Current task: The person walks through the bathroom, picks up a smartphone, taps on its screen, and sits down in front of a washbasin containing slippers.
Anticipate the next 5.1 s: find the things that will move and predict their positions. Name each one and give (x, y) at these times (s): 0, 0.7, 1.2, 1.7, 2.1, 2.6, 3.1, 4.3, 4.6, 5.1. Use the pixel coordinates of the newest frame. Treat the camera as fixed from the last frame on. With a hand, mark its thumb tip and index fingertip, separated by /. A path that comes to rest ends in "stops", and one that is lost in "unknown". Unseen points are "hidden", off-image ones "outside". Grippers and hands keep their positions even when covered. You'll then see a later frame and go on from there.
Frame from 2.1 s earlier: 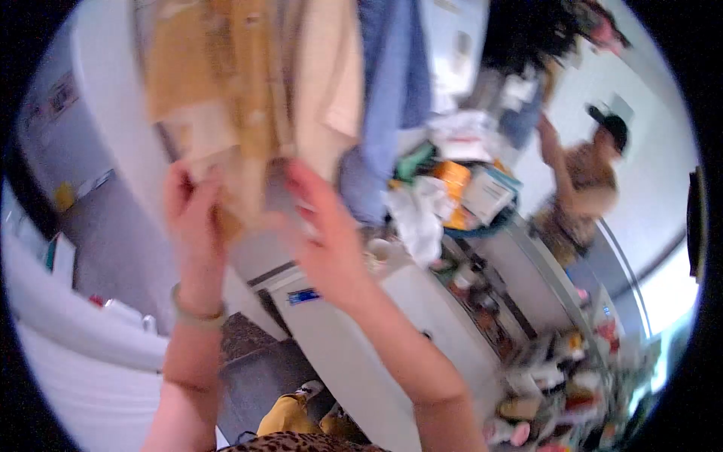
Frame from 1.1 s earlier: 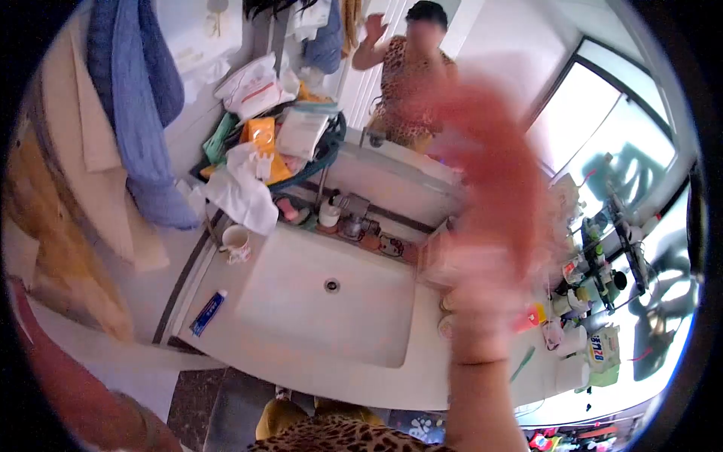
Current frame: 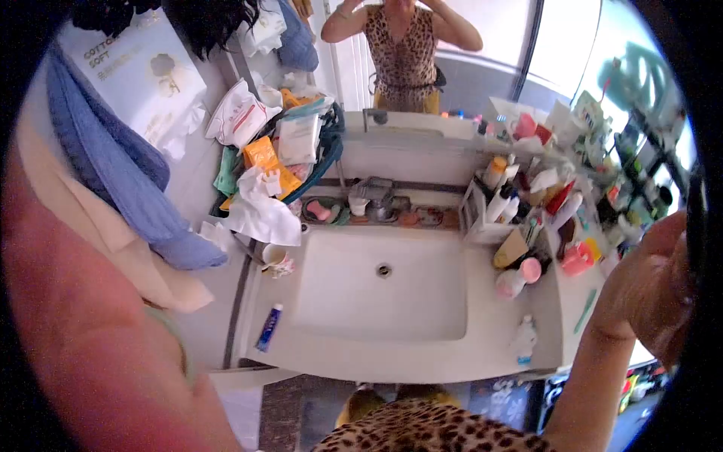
left hand: (223, 275)/(180, 210) (262, 226)/(250, 174) (309, 337)/(318, 321) (386, 336)/(399, 319) (442, 423)/(447, 410) (478, 426)/(478, 422) (541, 418)/(542, 415) (567, 413)/(564, 407) (563, 412)/(556, 407) (554, 412)/(544, 410)
right hand: (617, 158)/(634, 119) (571, 216)/(572, 192) (436, 340)/(431, 329) (466, 399)/(473, 389) outside outside outside (573, 445)/(573, 441) (583, 380)/(587, 373) (576, 334)/(583, 324)

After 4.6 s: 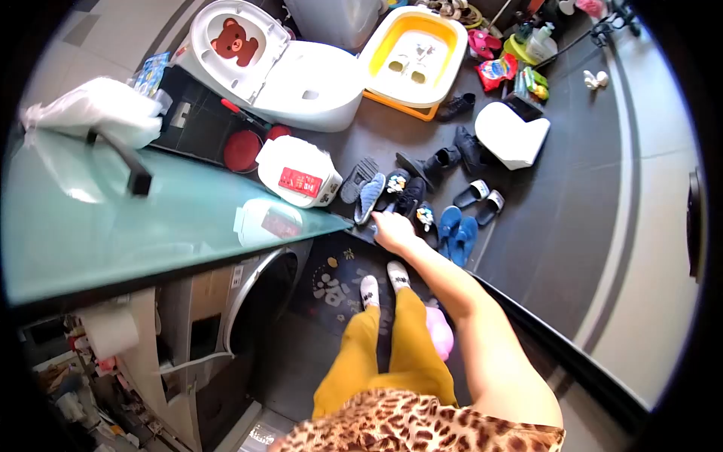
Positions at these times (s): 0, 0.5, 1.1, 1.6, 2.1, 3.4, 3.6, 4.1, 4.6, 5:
red smartphone: (300, 182) (291, 173) (320, 192) (345, 300) (267, 385) (259, 362) (263, 360) (273, 371) (279, 420) (258, 429)
left hand: (287, 378)/(287, 366) (301, 364)/(299, 361) (295, 359)/(293, 354) (296, 351)/(295, 341) (261, 379)/(270, 358) (258, 361)/(246, 353) (271, 367)/(237, 367) (285, 374)/(249, 374) (236, 425)/(258, 406) (227, 436)/(241, 417)
right hand: (368, 218)/(367, 198) (298, 176)/(292, 156) (326, 198)/(326, 169) (342, 307)/(345, 290) (281, 398)/(257, 354) (272, 386)/(253, 345) (276, 374)/(255, 345) (249, 354)/(253, 346) (233, 392)/(243, 390) (210, 394)/(213, 391)

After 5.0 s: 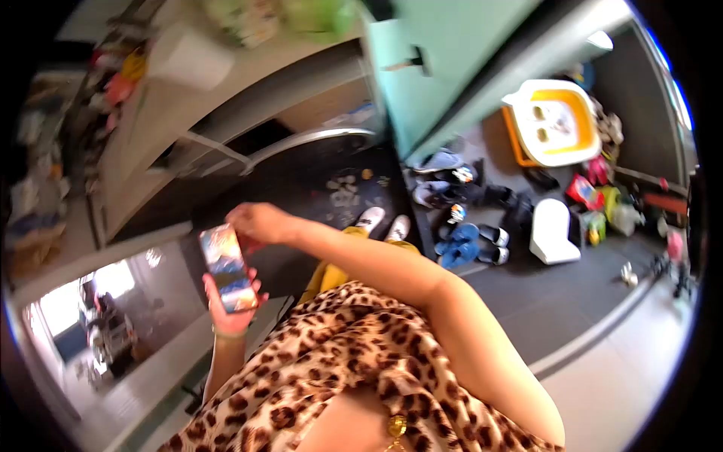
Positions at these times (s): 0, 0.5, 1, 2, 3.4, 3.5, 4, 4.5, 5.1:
red smartphone: (228, 269) (218, 242) (215, 239) (221, 231) (240, 233) (243, 233) (248, 238) (230, 231) (234, 234)
left hand: (194, 258)/(229, 247) (181, 235)/(210, 215) (181, 235)/(213, 218) (183, 228)/(213, 207) (200, 226)/(238, 212) (202, 225)/(241, 213) (206, 227)/(247, 218) (191, 227)/(223, 207) (194, 228)/(224, 209)
right hand: (221, 205)/(219, 203) (230, 248)/(210, 240) (282, 227)/(273, 206) unknown

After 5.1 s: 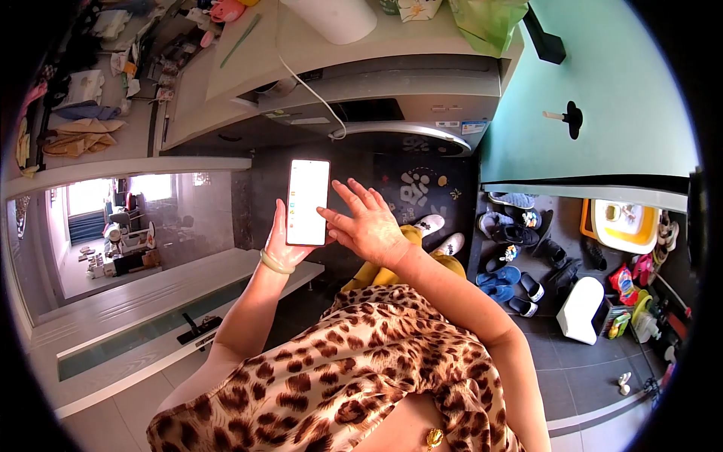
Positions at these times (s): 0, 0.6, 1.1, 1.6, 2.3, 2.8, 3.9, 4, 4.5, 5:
red smartphone: (307, 202) (306, 202) (307, 201) (314, 198) (308, 194) (302, 205) (368, 212) (381, 213) (414, 213) (502, 236)
left hand: (267, 180)/(307, 173) (266, 181)/(305, 174) (267, 179)/(309, 177) (274, 175)/(310, 168) (274, 170)/(316, 174) (299, 175)/(318, 184) (375, 201)/(379, 184) (392, 203)/(392, 188) (427, 203)/(423, 190) (517, 227)/(505, 211)
right hand: (327, 215)/(314, 190) (326, 216)/(315, 192) (337, 208)/(325, 185) (314, 227)/(301, 204) (426, 243)/(426, 227) (430, 263)/(434, 250) (421, 360)/(420, 353) (424, 363)/(423, 355) (469, 368)/(468, 358) (538, 368)/(535, 361)

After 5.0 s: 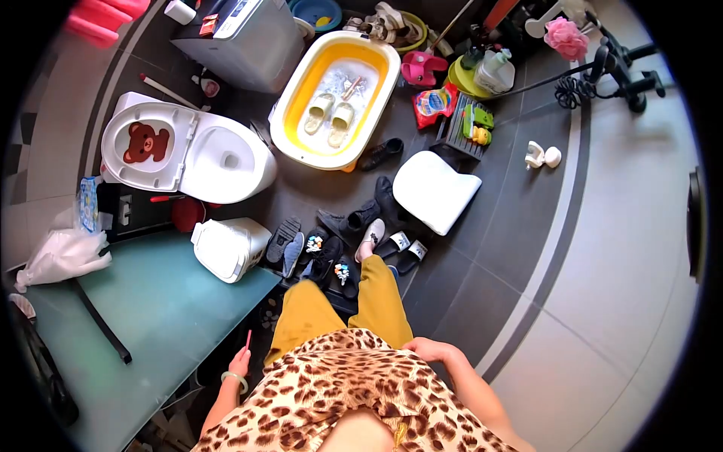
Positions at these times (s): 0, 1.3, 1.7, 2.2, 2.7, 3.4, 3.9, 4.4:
red smartphone: (246, 344) (227, 244) (221, 229) (243, 224) (276, 211) (301, 234) (268, 227) (249, 224)
left hand: (240, 334)/(236, 329) (216, 234)/(216, 240) (210, 220)/(211, 227) (230, 217)/(225, 226) (267, 204)/(263, 215) (292, 230)/(281, 239) (264, 225)/(248, 235) (243, 219)/(232, 237)
right hand: (393, 347)/(387, 344) (398, 206)/(398, 210) (284, 159)/(278, 161) (359, 182)/(360, 194) (323, 65)/(319, 67) (339, 70)/(335, 72) (338, 86)/(333, 87) (360, 99)/(357, 99)

